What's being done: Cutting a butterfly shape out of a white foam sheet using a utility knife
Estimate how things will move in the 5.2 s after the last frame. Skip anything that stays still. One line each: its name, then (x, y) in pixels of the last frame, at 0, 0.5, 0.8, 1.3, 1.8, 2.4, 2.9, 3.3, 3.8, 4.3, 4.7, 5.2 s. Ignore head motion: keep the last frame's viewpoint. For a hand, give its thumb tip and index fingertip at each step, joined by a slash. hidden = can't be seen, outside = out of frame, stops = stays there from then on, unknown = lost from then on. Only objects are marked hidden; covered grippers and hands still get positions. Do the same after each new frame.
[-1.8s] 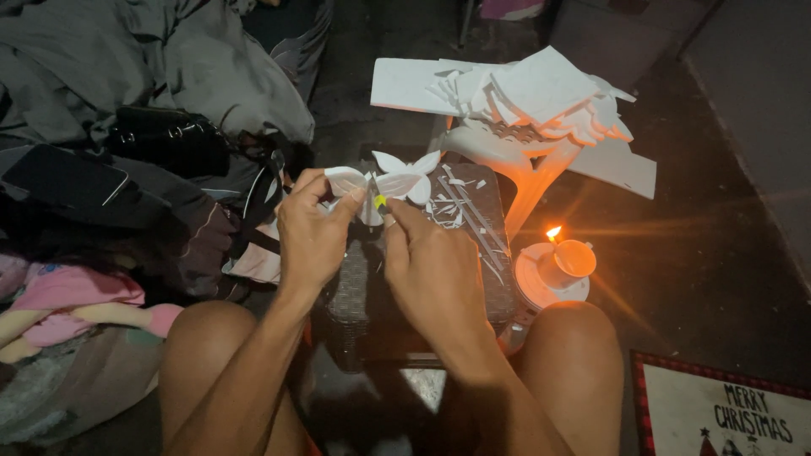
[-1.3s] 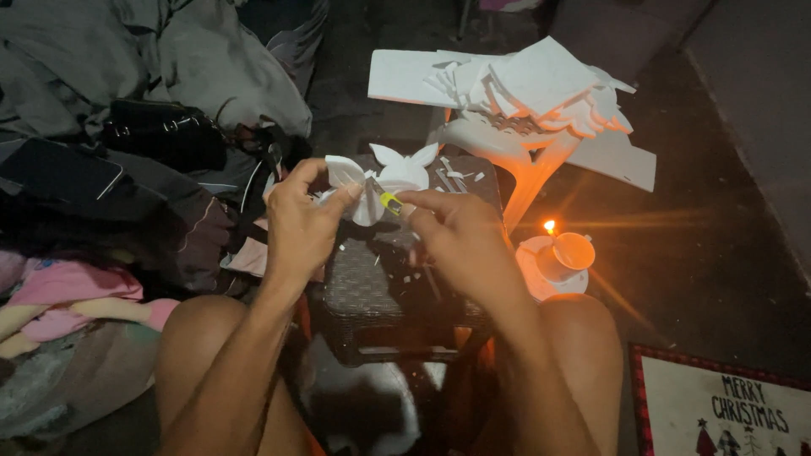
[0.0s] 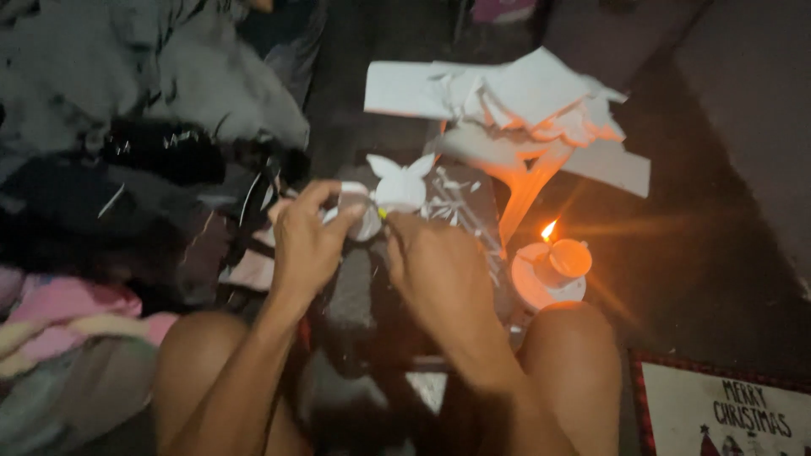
white foam butterfly: (366, 212) (366, 213) (367, 213) (358, 205) (347, 195) (342, 194) (347, 197) stops
yellow utility knife: (384, 214) (448, 160) (457, 177) (429, 198) (401, 199) (374, 196) (372, 201) (369, 202) (363, 204) stops
left hand: (361, 214)/(353, 198) (363, 208)/(351, 202) (360, 207)/(350, 198) (351, 199)/(340, 193) (341, 191)/(334, 195) (338, 187)/(333, 194) (339, 194)/(333, 201) (341, 197)/(337, 202) (341, 200)/(334, 200) (342, 203)/(338, 194) (341, 201)/(338, 198) (343, 204)/(342, 200)
right hand: (394, 241)/(389, 230) (458, 185)/(453, 166) (453, 196)/(445, 198) (407, 216)/(413, 228) (400, 220)/(399, 203) (382, 226)/(383, 197) (381, 227)/(381, 201) (372, 226)/(377, 203) (373, 233)/(372, 205) (370, 228)/(371, 206) stops

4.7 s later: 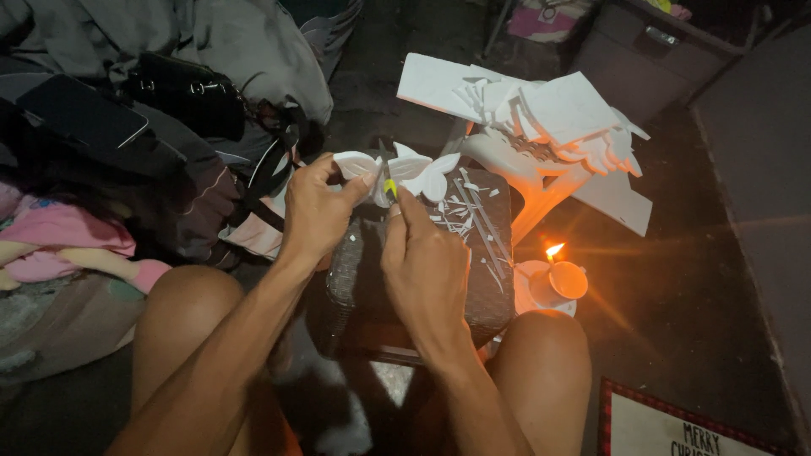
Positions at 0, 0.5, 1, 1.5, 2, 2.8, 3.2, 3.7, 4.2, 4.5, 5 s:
yellow utility knife: (390, 190) (392, 187) (391, 192) (396, 191) (446, 170) (400, 184) (401, 186) (403, 191) (403, 193) (444, 161) (465, 175)
right hand: (398, 216)/(396, 196) (401, 210)/(398, 191) (402, 213)/(399, 196) (403, 214)/(401, 198) (450, 196)/(452, 177) (412, 214)/(407, 191) (409, 220)/(404, 194) (410, 222)/(407, 198) (413, 221)/(409, 201) (449, 187)/(449, 168) (466, 199)/(455, 192)

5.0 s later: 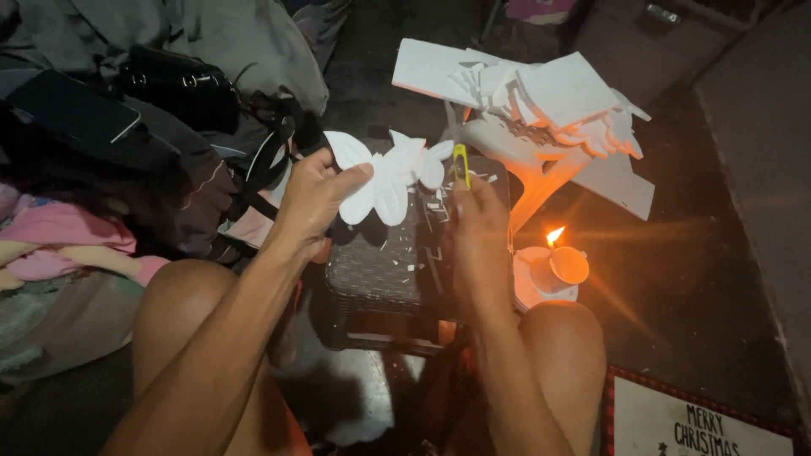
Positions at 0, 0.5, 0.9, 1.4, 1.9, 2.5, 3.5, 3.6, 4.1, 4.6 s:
white foam butterfly: (376, 176) (379, 169) (386, 175) (374, 166) (377, 158) (379, 159) (381, 161) (384, 163) (384, 167) (392, 180)
yellow utility knife: (461, 162) (445, 176) (471, 168) (403, 171) (400, 177) (402, 176) (401, 182) (402, 180) (443, 160) (460, 172)
left hand: (373, 168)/(364, 166) (373, 165)/(370, 157) (389, 178)/(379, 166) (367, 171)/(365, 152) (369, 170)/(373, 153) (373, 168)/(377, 152) (374, 168)/(381, 157) (379, 171)/(386, 160) (374, 175)/(376, 162) (394, 184)/(392, 149)
right hand: (463, 187)/(452, 180) (412, 190)/(428, 188) (452, 169)/(458, 174) (415, 206)/(412, 178) (412, 207)/(407, 182) (412, 203)/(409, 182) (412, 210)/(407, 187) (414, 206)/(409, 183) (446, 186)/(447, 162) (417, 186)/(434, 180)

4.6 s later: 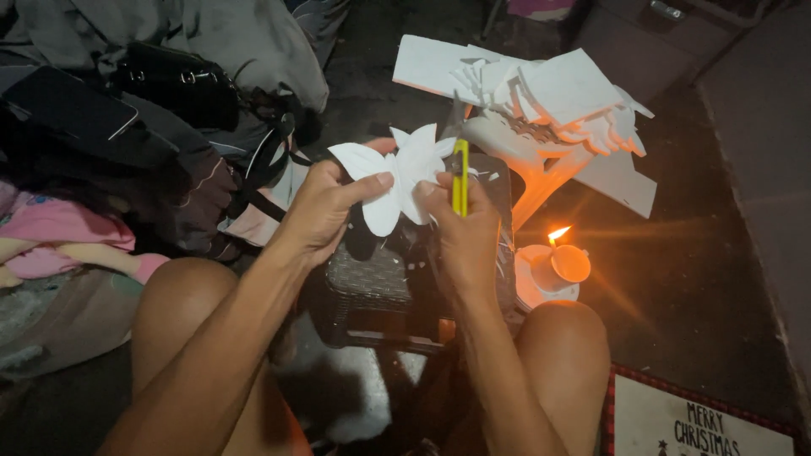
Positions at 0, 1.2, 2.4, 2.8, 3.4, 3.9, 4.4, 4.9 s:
white foam butterfly: (392, 176) (390, 176) (437, 157) (432, 158) (389, 151) (386, 144) stops
yellow utility knife: (460, 167) (469, 165) (507, 163) (500, 164) (441, 165) (403, 156) (402, 162) (399, 166)
left hand: (394, 180)/(391, 145) (348, 154)/(358, 155) (364, 152)/(374, 152) (376, 146)/(400, 146) (381, 160)/(374, 173) (379, 155)/(373, 153) stops
right hand: (416, 182)/(434, 176) (422, 182)/(440, 178) (458, 173)/(476, 172) (455, 174)/(474, 174) (431, 188)/(440, 161) (404, 205)/(410, 156) (411, 198)/(405, 156) (415, 198)/(403, 162)

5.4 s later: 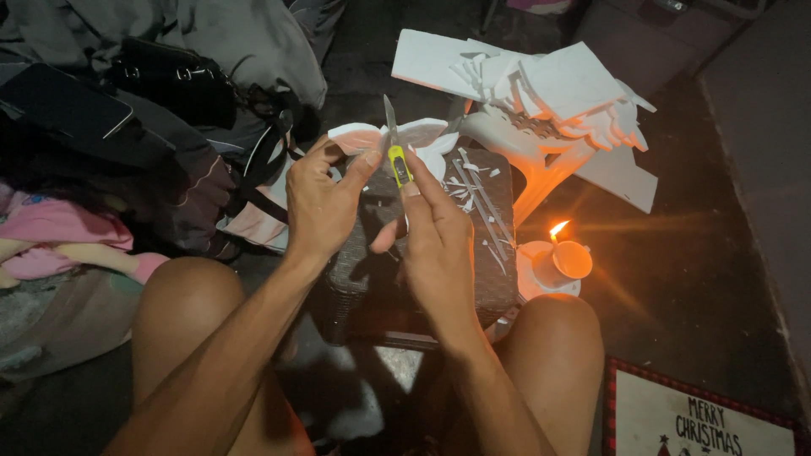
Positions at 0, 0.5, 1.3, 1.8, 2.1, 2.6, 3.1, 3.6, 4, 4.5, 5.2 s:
white foam butterfly: (385, 143) (384, 142) (386, 145) (385, 145) (385, 144) (383, 143) (382, 145) (390, 166) (390, 173) stops
yellow utility knife: (398, 162) (396, 163) (398, 159) (399, 166) (398, 162) (395, 167) (399, 171) (473, 147) (421, 170) (418, 169) (504, 140)
left hand: (375, 154)/(375, 149) (375, 153)/(373, 145) (373, 157)/(376, 151) (369, 155)/(374, 150) (374, 157)/(374, 152) (372, 155)/(371, 154) (370, 155)/(366, 155) (372, 171)/(365, 183) (376, 180)/(370, 190) (375, 177)/(367, 185) (374, 182)/(373, 193)
right hand: (413, 194)/(402, 160) (411, 195)/(399, 162) (412, 197)/(401, 163) (410, 203)/(397, 166) (413, 197)/(401, 166) (410, 205)/(398, 174) (419, 196)/(407, 176) (491, 161)/(476, 150) (432, 193)/(426, 173) (429, 194)/(425, 174) (517, 162)/(516, 144)

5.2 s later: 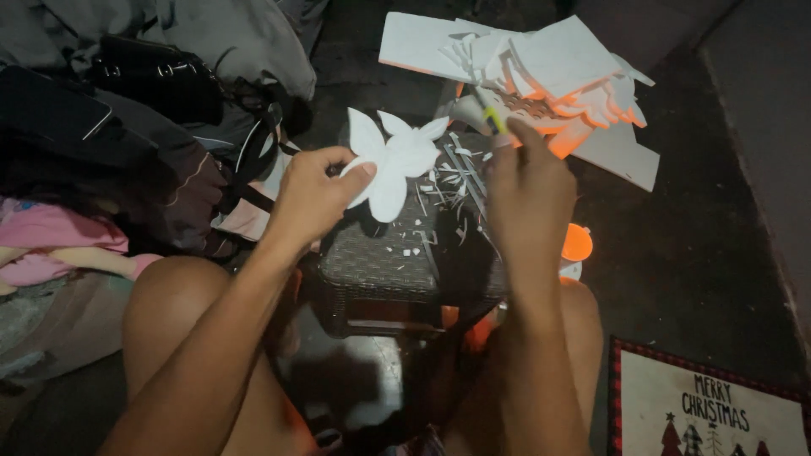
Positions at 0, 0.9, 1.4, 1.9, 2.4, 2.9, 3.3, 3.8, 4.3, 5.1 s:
white foam butterfly: (383, 162) (375, 145) (378, 143) (378, 144) (379, 143) (377, 139) (371, 142) (377, 140) stops
yellow utility knife: (495, 122) (403, 148) (393, 150) (393, 149) (391, 148) (431, 126) (419, 134) (399, 144) (399, 144) (393, 146)
left hand: (364, 171)/(365, 183) (363, 152)/(358, 154) (360, 153)/(353, 165) (362, 151)/(349, 171) (365, 150)/(363, 156) (360, 154)/(352, 162) (361, 148)/(359, 153) stops
right hand: (509, 144)/(508, 126) (413, 186)/(411, 155) (407, 187)/(400, 155) (406, 191)/(400, 156) (400, 190)/(394, 157) (434, 165)/(438, 130) (427, 171)/(427, 139) (413, 181)/(409, 154) stops

